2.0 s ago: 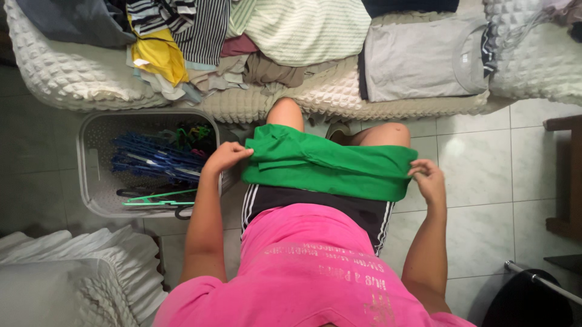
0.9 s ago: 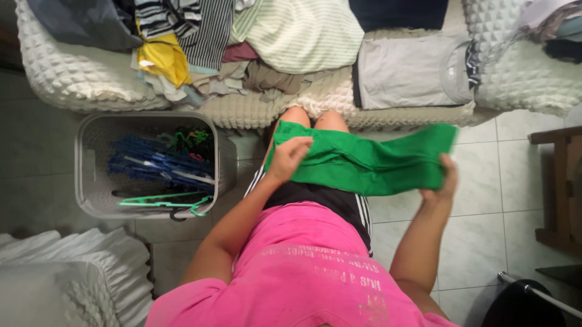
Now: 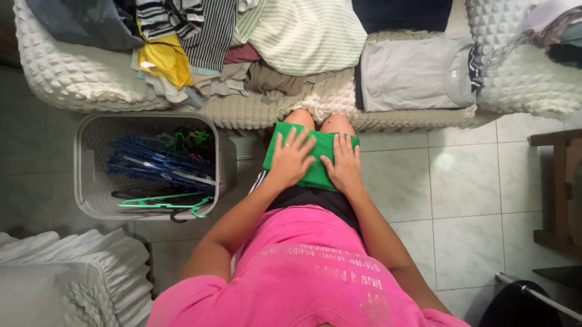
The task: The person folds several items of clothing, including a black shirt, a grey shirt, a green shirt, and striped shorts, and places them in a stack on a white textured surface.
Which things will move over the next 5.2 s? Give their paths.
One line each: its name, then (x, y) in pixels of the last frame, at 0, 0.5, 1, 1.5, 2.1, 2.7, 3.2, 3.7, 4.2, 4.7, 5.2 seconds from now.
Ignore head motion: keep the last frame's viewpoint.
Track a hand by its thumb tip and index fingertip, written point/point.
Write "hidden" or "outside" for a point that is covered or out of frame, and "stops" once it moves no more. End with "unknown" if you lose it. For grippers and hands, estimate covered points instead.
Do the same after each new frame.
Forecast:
green printed T-shirt: (316, 157) (316, 156) (312, 140) (306, 148) (322, 137) (421, 73) (418, 65) (407, 67) stops
black-and-white striped long-sleeve top: (169, 18) (169, 18) (169, 18) (169, 18) (169, 18) (169, 18) (169, 18) (169, 18) (169, 18) (217, 34) (339, 107)
left hand: (308, 157)/(306, 134) (321, 155)/(311, 133) (308, 140)/(316, 146) (318, 138)/(318, 141) (307, 122)/(323, 122) (367, 75)/(367, 74) (373, 104)/(379, 78) (346, 102)/(347, 86) (215, 14)/outside (295, 100)/(290, 68) (247, 71)/(242, 54)
right hand: (323, 158)/(339, 135) (351, 160)/(360, 156) (324, 149)/(328, 144) (332, 156)/(337, 153) (343, 128)/(332, 121) (458, 62)/(473, 49) (381, 75)/(399, 54) (354, 76)/(370, 51) (272, 114)/(271, 85) (288, 121)/(294, 88) (431, 103)/(424, 111)

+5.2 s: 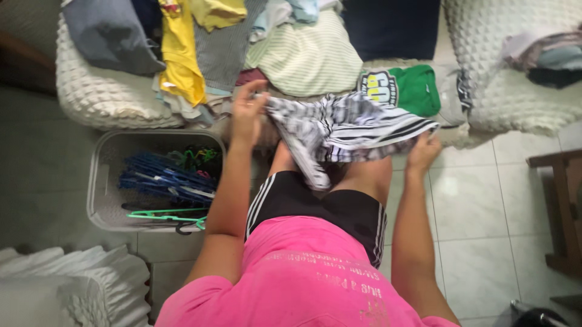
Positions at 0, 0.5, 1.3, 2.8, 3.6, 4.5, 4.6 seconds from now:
black-and-white striped long-sleeve top: (346, 129) (330, 145) (373, 157) (321, 184) (330, 190) (349, 154) (353, 135)
left hand: (268, 98)/(264, 83) (345, 156)/(346, 126) (355, 159)/(364, 138) (239, 175)/(233, 189) (256, 131)/(257, 133) (261, 79)/(263, 68) (253, 73)/(256, 60)
right hand: (424, 127)/(418, 134) (372, 140)/(378, 138) (448, 145)/(448, 131) (411, 216)/(401, 212) (425, 177)/(429, 175) (465, 154)/(476, 145) (477, 153)/(488, 144)

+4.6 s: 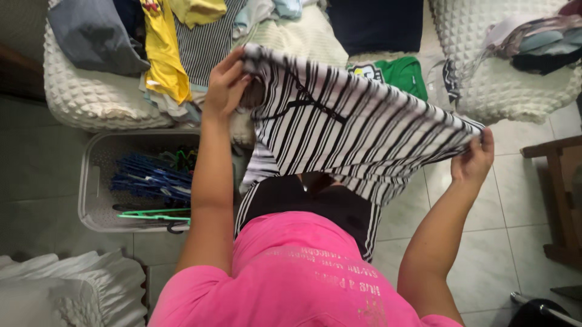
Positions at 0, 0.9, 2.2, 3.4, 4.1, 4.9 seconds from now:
black-and-white striped long-sleeve top: (344, 127) (350, 113) (330, 163) (332, 165) (331, 173) (325, 172)
left hand: (240, 71)/(243, 57) (276, 114)/(269, 99) (233, 154)/(236, 141) (239, 164)/(245, 148) (247, 163)/(241, 149) (288, 166)/(273, 143)
right hand: (470, 138)/(481, 128) (416, 149)/(432, 140) (414, 195)/(421, 179) (411, 199)/(419, 182) (410, 180)/(419, 162) (345, 111)/(335, 107)

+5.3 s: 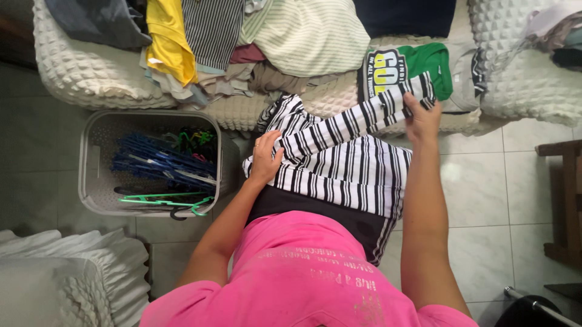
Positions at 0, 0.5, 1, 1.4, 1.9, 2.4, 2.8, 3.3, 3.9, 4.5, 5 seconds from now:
black-and-white striped long-sleeve top: (333, 163) (339, 168) (339, 164) (341, 163) (338, 164) (336, 166) (340, 163) (348, 155) (338, 172) (334, 169) (336, 168)
left hand: (281, 149)/(279, 132) (277, 157)/(277, 154) (272, 176)/(272, 175) (295, 102)/(274, 99) (266, 78)/(270, 78) (277, 100)/(260, 114) (283, 87)/(279, 89) (279, 65)/(279, 59) (262, 156)/(260, 155) (277, 162)/(283, 159) (288, 144)/(283, 149)
right hand: (407, 96)/(417, 85) (425, 177)/(424, 169) (422, 197)/(414, 195) (418, 142)/(434, 149) (420, 148)/(426, 145) (435, 143)/(432, 141) (432, 141)/(435, 145) (473, 133)/(487, 133) (432, 179)/(432, 171) (342, 112)/(340, 100) (385, 150)/(403, 126)

